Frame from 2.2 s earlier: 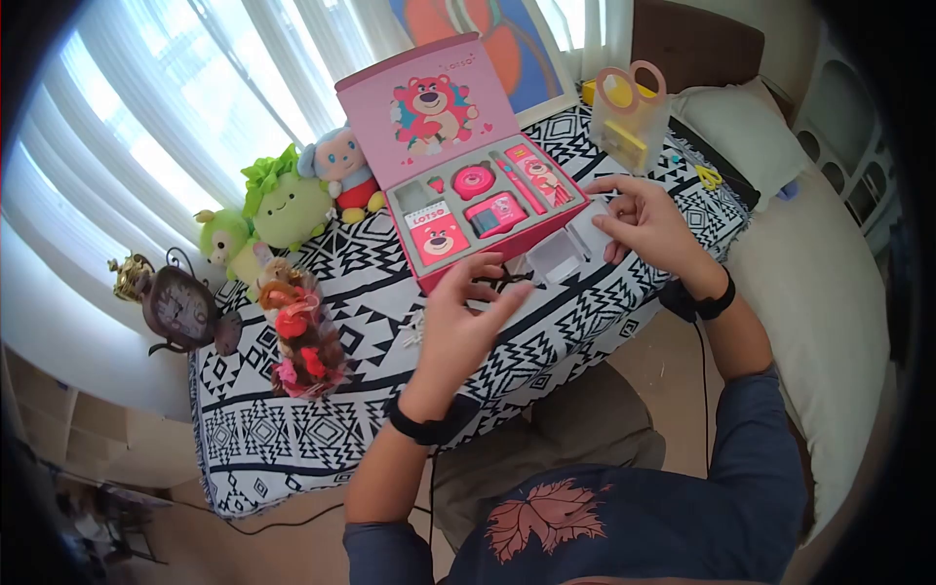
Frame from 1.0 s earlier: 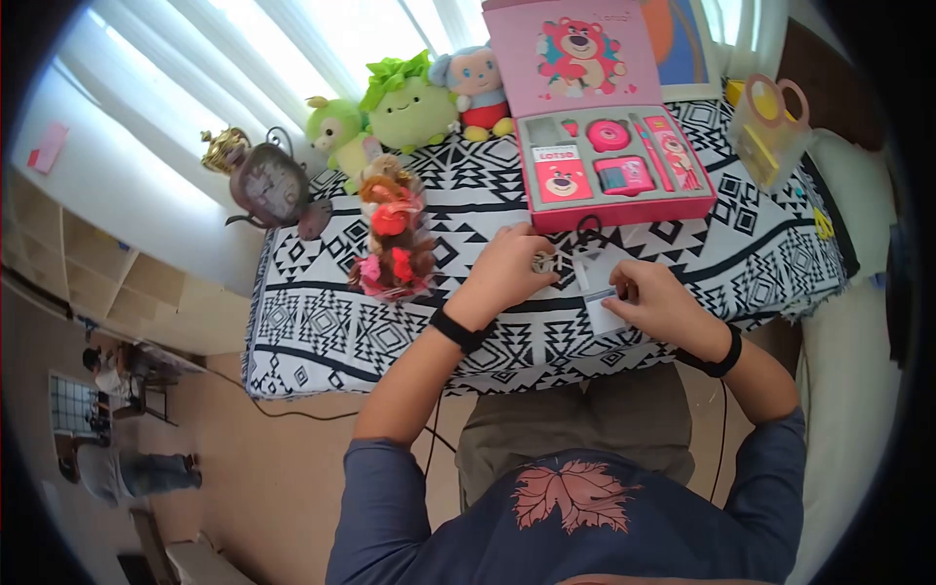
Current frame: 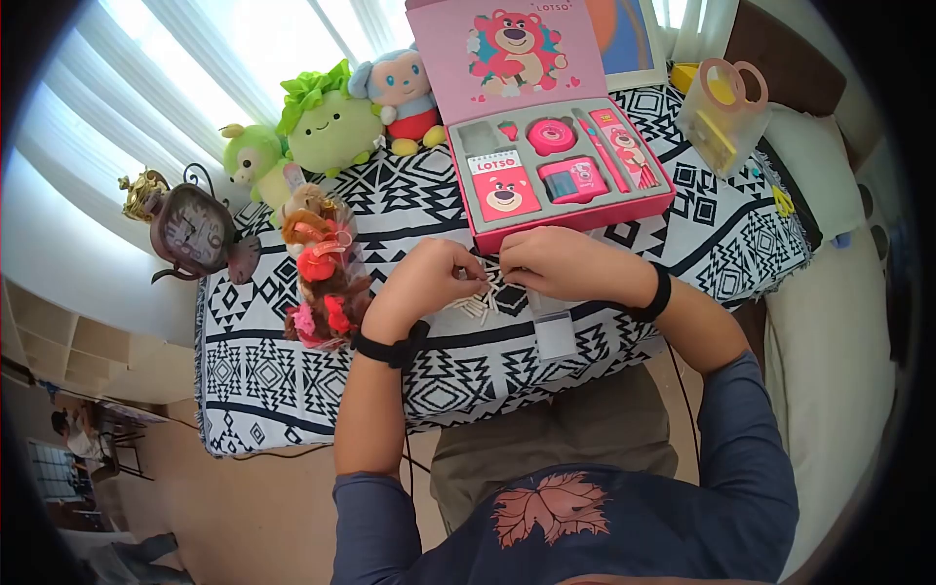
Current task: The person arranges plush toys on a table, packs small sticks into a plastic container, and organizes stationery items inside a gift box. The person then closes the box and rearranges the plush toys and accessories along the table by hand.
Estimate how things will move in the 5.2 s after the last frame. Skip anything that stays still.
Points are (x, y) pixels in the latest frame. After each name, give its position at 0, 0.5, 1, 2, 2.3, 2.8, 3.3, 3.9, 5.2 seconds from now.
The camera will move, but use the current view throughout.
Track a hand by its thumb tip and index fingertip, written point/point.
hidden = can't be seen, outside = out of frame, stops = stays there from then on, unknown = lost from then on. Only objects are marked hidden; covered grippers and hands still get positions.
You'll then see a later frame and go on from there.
small white stick: (494, 273) (536, 277) (530, 288) (531, 295) (531, 295) hidden hidden hidden hidden
small white stick: hidden hidden hidden hidden hidden (497, 282) (514, 267) (531, 286) hidden
left hand: (481, 290)/(481, 279) (520, 289)/(515, 279) (512, 284)/(509, 276) (516, 283)/(509, 278) (495, 293)/(486, 280) (496, 291)/(494, 276) (502, 275)/(498, 264) (509, 307)/(508, 292) (521, 291)/(516, 278)
right hand: (514, 284)/(516, 278) (559, 280)/(557, 285) (551, 284)/(549, 284) (540, 269)/(533, 266) (538, 271)/(538, 265) (544, 276)/(539, 275) (536, 266)/(529, 256) (547, 297)/(534, 290) (539, 283)/(533, 277)

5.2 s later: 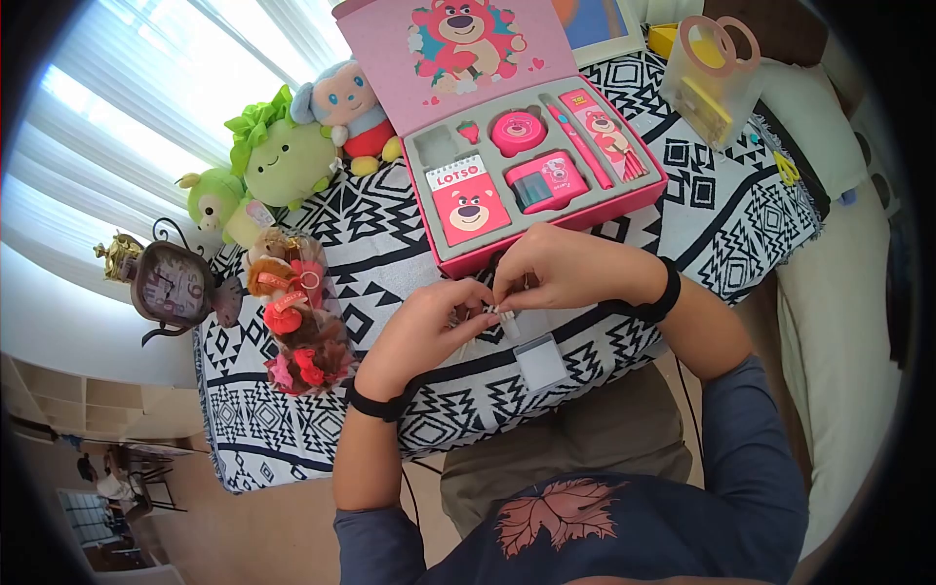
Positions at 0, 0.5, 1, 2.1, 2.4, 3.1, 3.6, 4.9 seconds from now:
small white stick: hidden hidden (489, 298) (507, 310) (508, 309) (507, 310) hidden hidden
small white stick: hidden hidden hidden hidden hidden (463, 304) (482, 295) (511, 306)
left hand: (496, 322)/(489, 306) (485, 313)/(482, 299) (483, 306)/(481, 296) (456, 300)/(449, 294) (458, 300)/(452, 292) (462, 313)/(455, 303) (474, 301)/(466, 291) (472, 304)/(462, 299)
right hand: (513, 312)/(506, 305) (518, 297)/(513, 288) (505, 298)/(496, 287) (528, 306)/(524, 303) (529, 305)/(524, 304) (519, 306)/(514, 302) (498, 301)/(490, 289) (529, 299)/(525, 297)

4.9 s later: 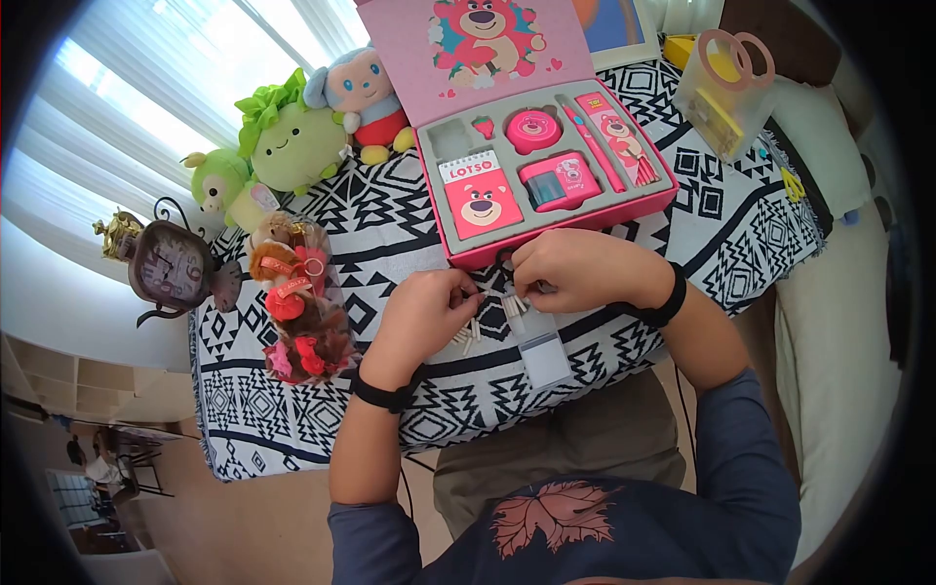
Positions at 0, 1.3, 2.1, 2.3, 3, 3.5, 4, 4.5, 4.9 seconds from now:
small white stick: hidden hidden hidden hidden hidden hidden hidden (479, 294) (504, 297)
left hand: (479, 300)/(469, 294) (478, 305)/(469, 296) (476, 305)/(468, 297) (477, 305)/(468, 298) (474, 307)/(466, 302) (491, 313)/(469, 298) (486, 309)/(471, 295) (481, 298)/(472, 291) (499, 302)/(496, 292)

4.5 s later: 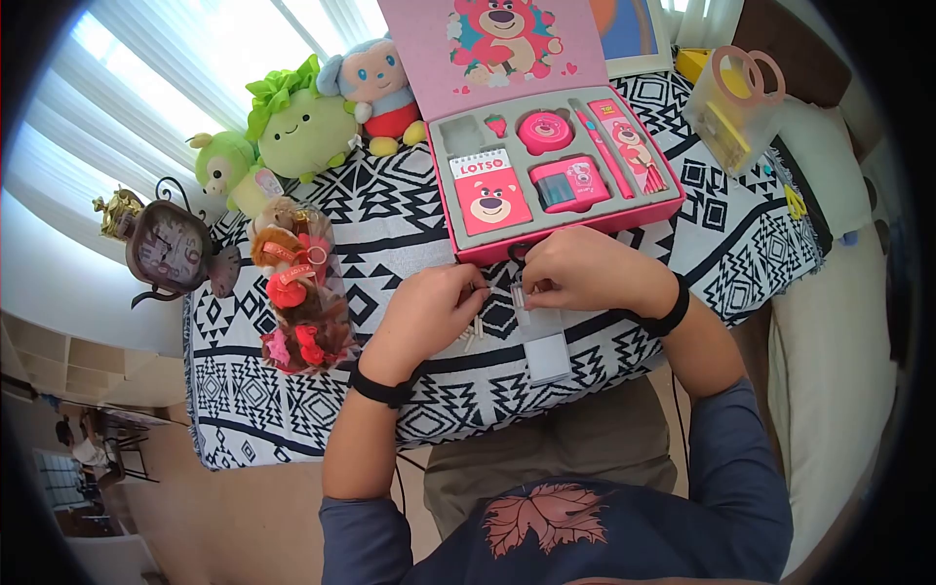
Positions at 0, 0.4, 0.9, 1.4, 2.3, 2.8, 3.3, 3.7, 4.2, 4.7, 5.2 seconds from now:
small white stick: (484, 291) (511, 295) (526, 295) hidden hidden hidden hidden hidden hidden hidden hidden
small white stick: hidden hidden hidden (469, 309) (502, 304) (534, 303) hidden hidden hidden hidden hidden
left hand: (486, 295)/(477, 288) (506, 300)/(502, 290) (469, 304)/(459, 296) (469, 314)/(461, 303) (494, 316)/(484, 306) (505, 307)/(508, 294) (499, 314)/(495, 310) (506, 304)/(506, 286) (522, 318)/(525, 306) (512, 322)/(513, 292) (513, 323)/(514, 311)
right hand: (538, 301)/(539, 292) (527, 297)/(528, 293) (537, 292)/(532, 286) (547, 295)/(544, 294) (517, 306)/(511, 299) (544, 298)/(529, 298) (539, 316)/(525, 315) (525, 312)/(524, 299) (546, 323)/(540, 317) (548, 303)/(534, 299) (546, 307)/(536, 304)

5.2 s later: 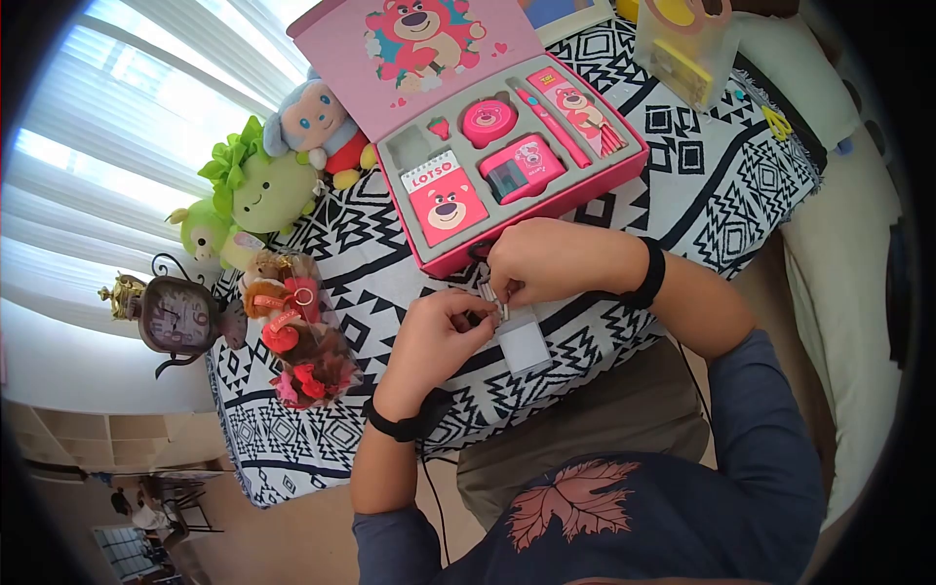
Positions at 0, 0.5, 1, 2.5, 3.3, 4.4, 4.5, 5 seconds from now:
small white stick: hidden hidden hidden (467, 321) (458, 298) (506, 310) (509, 310) hidden
left hand: (493, 322)/(492, 310) (491, 322)/(493, 314) (439, 277)/(434, 285) (460, 341)/(453, 322) (456, 314)/(457, 301) (493, 325)/(493, 314) stops
right hand: (522, 299)/(513, 298) (523, 305)/(516, 301) (514, 308)/(507, 306) (499, 313)/(494, 310) (485, 307)/(480, 301) (516, 299)/(511, 297) (520, 299)/(516, 296) (523, 304)/(521, 297)

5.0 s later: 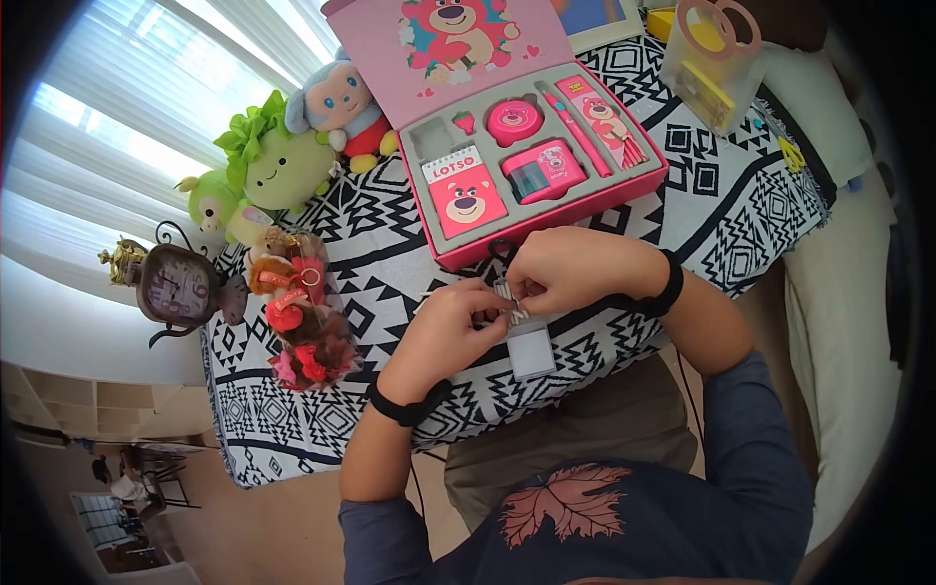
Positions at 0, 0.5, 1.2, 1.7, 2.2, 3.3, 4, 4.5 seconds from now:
left hand: (503, 320)/(502, 311) (501, 322)/(503, 311) (502, 322)/(504, 313) (504, 323)/(503, 314) (502, 324)/(501, 313) (489, 337)/(505, 320) (493, 344)/(506, 324) (465, 315)/(472, 296)

